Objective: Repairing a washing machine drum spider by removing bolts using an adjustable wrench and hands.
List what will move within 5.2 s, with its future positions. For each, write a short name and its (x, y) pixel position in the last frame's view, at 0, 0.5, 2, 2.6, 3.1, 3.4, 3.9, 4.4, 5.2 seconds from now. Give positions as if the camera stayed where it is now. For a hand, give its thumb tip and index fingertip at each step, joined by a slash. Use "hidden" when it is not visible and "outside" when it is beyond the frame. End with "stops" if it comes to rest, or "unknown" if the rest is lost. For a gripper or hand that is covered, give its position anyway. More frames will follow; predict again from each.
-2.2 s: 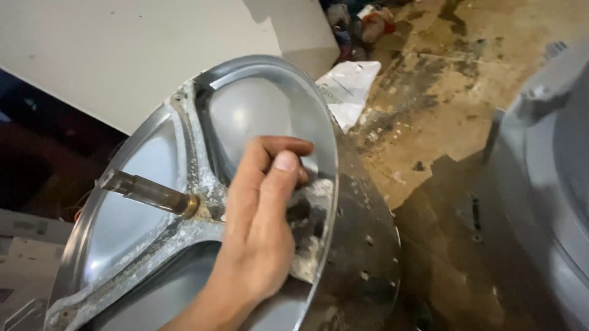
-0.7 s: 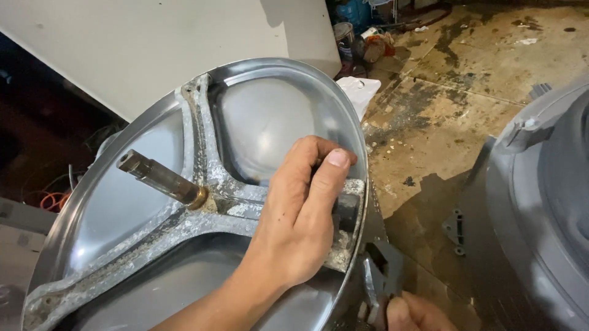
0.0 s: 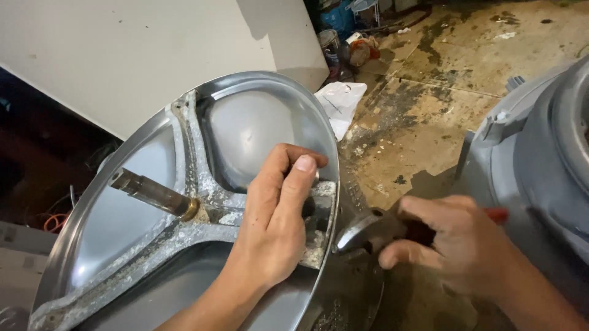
adjustable wrench with red handle: (400, 228) (368, 282) (364, 285) (377, 246) (402, 266) hidden hidden hidden hidden
silver hex bolt: (336, 249) (339, 251) (340, 244) (338, 245) (336, 247) (336, 248) (337, 248) (347, 257) (346, 264)
right hand: (382, 269)/(410, 243) (388, 299)/(364, 306) (381, 298)/(353, 300) (376, 272)/(368, 268) (411, 279)/(398, 280) unknown

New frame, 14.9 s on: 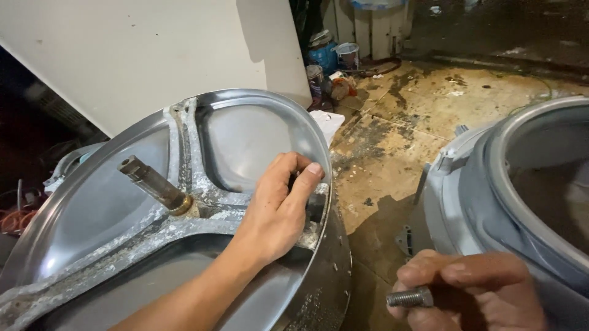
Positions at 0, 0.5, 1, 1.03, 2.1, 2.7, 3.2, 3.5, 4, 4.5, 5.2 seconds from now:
silver hex bolt: (410, 298) (418, 305) (413, 314) (412, 314) (403, 232) (419, 206) (398, 229) (380, 231) (359, 215) (344, 213) (372, 211)
left hand: (315, 169)/(319, 181) (317, 170)/(322, 183) (317, 171)/(322, 184) (317, 171)/(323, 184) (391, 218)/(384, 248) (348, 173)/(348, 179) (350, 176)/(349, 185) (348, 176)/(347, 188) (338, 175)/(343, 190) (331, 176)/(335, 187) (297, 186)/(300, 162)
right hand: (423, 315)/(456, 271) (444, 330)/(460, 285) outside/(463, 293) outside/(461, 293) (420, 258)/(435, 232) (430, 225)/(440, 203) (410, 235)/(406, 216) (388, 253)/(393, 222) (364, 237)/(371, 208) (353, 223)/(363, 216) (382, 196)/(371, 203)

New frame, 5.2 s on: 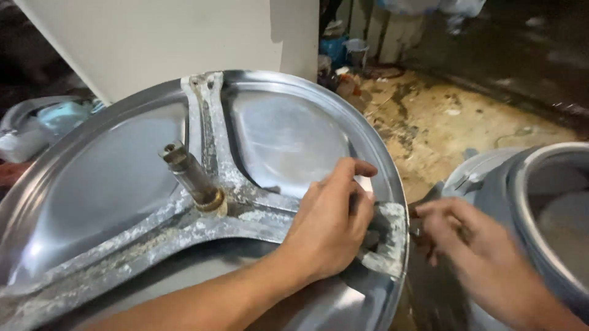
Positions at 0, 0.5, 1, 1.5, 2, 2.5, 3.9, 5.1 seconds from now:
silver hex bolt: (415, 232) (412, 231) (409, 230) (407, 227) (406, 225) hidden (403, 224) (403, 224)
left hand: (366, 196)/(369, 171) (365, 195)/(368, 174) (366, 195)/(367, 181) (367, 197)/(369, 181) (380, 199)/(369, 206) stops
right hand: (431, 219)/(412, 222) (439, 220)/(431, 249) (438, 240)/(435, 229) (437, 210)/(425, 251) (438, 240)/(432, 222) (428, 213)/(424, 255) (434, 238)/(430, 220) (436, 247)/(434, 219)

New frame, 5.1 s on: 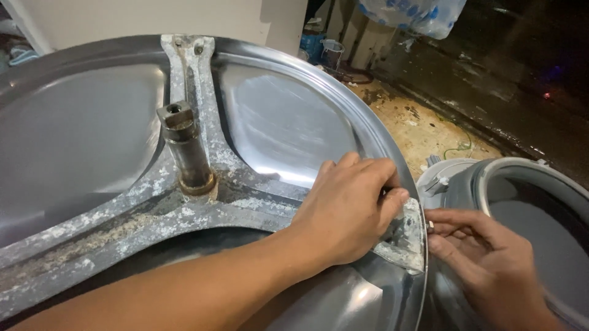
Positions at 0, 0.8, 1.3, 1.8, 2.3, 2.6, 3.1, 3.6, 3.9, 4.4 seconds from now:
adjustable wrench with red handle: hidden hidden hidden hidden (319, 317) (425, 276) (498, 318) (465, 330) (433, 318) (430, 321)
silver hex bolt: (430, 226) hidden hidden hidden hidden hidden hidden outside stops
steel washing machine drum with spider: (201, 204) (201, 204) (201, 204) (201, 204) (201, 204) (215, 204) (225, 217) (229, 241) (232, 239) (486, 304)
left hand: (403, 197)/(389, 200) (404, 197)/(392, 200) (482, 288)/(463, 221) (482, 263)/(491, 209) (457, 257)/(490, 202) outside/(415, 316) outside outside outside outside/(515, 314)
right hand: (434, 250)/(433, 222) (438, 227)/(421, 238) (358, 285)/(349, 284) unknown

